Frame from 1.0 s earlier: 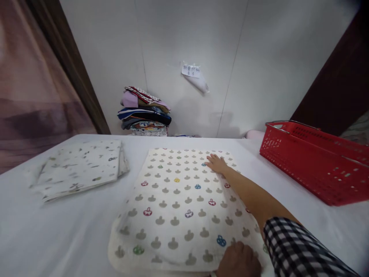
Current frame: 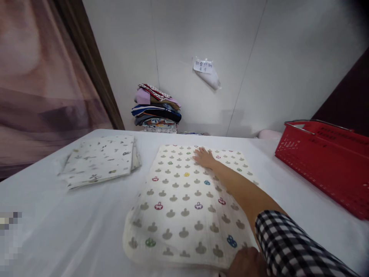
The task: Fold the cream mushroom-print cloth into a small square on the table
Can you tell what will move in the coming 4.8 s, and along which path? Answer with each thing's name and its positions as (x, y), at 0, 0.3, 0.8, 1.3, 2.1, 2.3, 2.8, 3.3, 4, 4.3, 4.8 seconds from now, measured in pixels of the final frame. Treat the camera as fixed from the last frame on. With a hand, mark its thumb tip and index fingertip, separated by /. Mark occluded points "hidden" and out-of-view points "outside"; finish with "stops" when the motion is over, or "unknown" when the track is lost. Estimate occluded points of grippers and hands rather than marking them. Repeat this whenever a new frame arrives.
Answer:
left hand: (263, 264)/(264, 266) (268, 264)/(264, 274) (268, 262)/(264, 272) unknown
right hand: (194, 157)/(195, 151) (227, 159)/(230, 154) (226, 159)/(230, 154) (215, 156)/(217, 153) (336, 266)/(323, 253) (330, 270)/(320, 272) (298, 250)/(318, 274) (300, 248)/(316, 262) (302, 251)/(313, 257) stops

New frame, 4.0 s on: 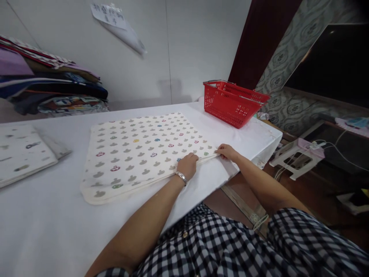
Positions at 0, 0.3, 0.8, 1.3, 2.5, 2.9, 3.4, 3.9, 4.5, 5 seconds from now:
left hand: (195, 161)/(197, 161) (197, 165)/(198, 165) (196, 162)/(197, 163) (195, 164)/(198, 164) (199, 161)/(198, 162) (199, 160)/(197, 161) (199, 160)/(198, 162) (202, 163)/(201, 161) (209, 158)/(209, 158) (209, 158)/(210, 158)
right hand: (214, 151)/(218, 151) (215, 151)/(218, 152) (215, 151)/(218, 152) (215, 151)/(218, 152) (214, 150)/(218, 152) (220, 153)/(219, 154) (217, 154)/(214, 155) (219, 156)/(216, 156) (218, 157)/(215, 156) (222, 153)/(220, 155)

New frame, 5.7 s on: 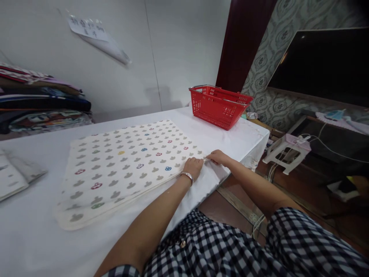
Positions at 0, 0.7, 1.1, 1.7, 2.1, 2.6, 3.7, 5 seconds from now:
left hand: (199, 164)/(201, 164) (191, 169)/(192, 169) (194, 167)/(192, 169) (194, 168)/(194, 170) (193, 167)/(192, 169) (192, 167)/(193, 170) (192, 168)/(191, 170) (190, 166)/(191, 167)
right hand: (206, 157)/(211, 160) (207, 158)/(211, 160) (207, 158)/(208, 158) (206, 162)/(204, 163) (206, 163)/(203, 162) (207, 161)/(203, 160) (207, 162)/(202, 162) (207, 160)/(203, 159)

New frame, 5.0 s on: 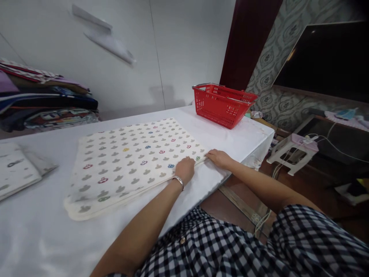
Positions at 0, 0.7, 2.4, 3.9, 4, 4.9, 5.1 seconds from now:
cream mushroom-print cloth: (135, 159) (135, 159) (148, 158) stops
left hand: (192, 163)/(193, 165) (195, 166)/(195, 168) (73, 229)/(69, 220) unknown

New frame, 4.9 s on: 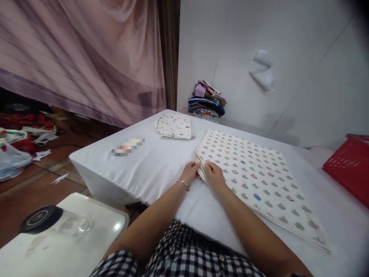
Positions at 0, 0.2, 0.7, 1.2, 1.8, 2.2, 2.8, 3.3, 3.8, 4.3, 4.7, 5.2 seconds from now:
cream mushroom-print cloth: (250, 172) (250, 172) (249, 172) (249, 172) (250, 172) (249, 172) (250, 172) (250, 171) (250, 171) (249, 172) (247, 171) (244, 168)
left hand: (202, 162)/(200, 165) (202, 162)/(199, 166) (201, 162)/(199, 166) (199, 165)/(198, 166) (199, 164)/(198, 163) (198, 162)/(198, 163) (197, 163)/(198, 163) (199, 167)/(195, 163) (199, 164)/(194, 162) (190, 170)/(187, 161) (190, 171)/(187, 162) (189, 172)/(188, 164)
right hand: (207, 165)/(205, 170) (207, 165)/(205, 171) (202, 167)/(202, 171) (203, 166)/(200, 166) (203, 167)/(200, 169) (201, 169)/(200, 170) (203, 167)/(201, 170) (202, 168)/(200, 169) (197, 172)/(197, 172) (201, 176)/(199, 181) (197, 171)/(194, 164) (195, 168)/(194, 160)

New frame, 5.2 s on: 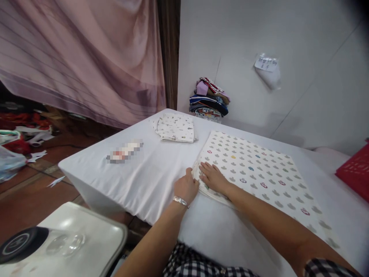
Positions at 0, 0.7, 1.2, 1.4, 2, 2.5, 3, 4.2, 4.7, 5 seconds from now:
left hand: (194, 181)/(191, 172) (192, 181)/(190, 173) (191, 181)/(190, 173) (190, 181)/(189, 172) (191, 181)/(192, 174) (194, 182)/(197, 178) (194, 182)/(195, 179) (193, 182)/(195, 173) (195, 182)/(197, 179) (196, 182)/(198, 182)
right hand: (200, 176)/(198, 167) (211, 163)/(213, 156) (214, 157)/(216, 150) (216, 155)/(219, 150) (206, 154)/(209, 148) (208, 153)/(205, 146) (206, 155)/(203, 157) (205, 154)/(202, 156) (204, 156)/(202, 159) (206, 156)/(204, 159)

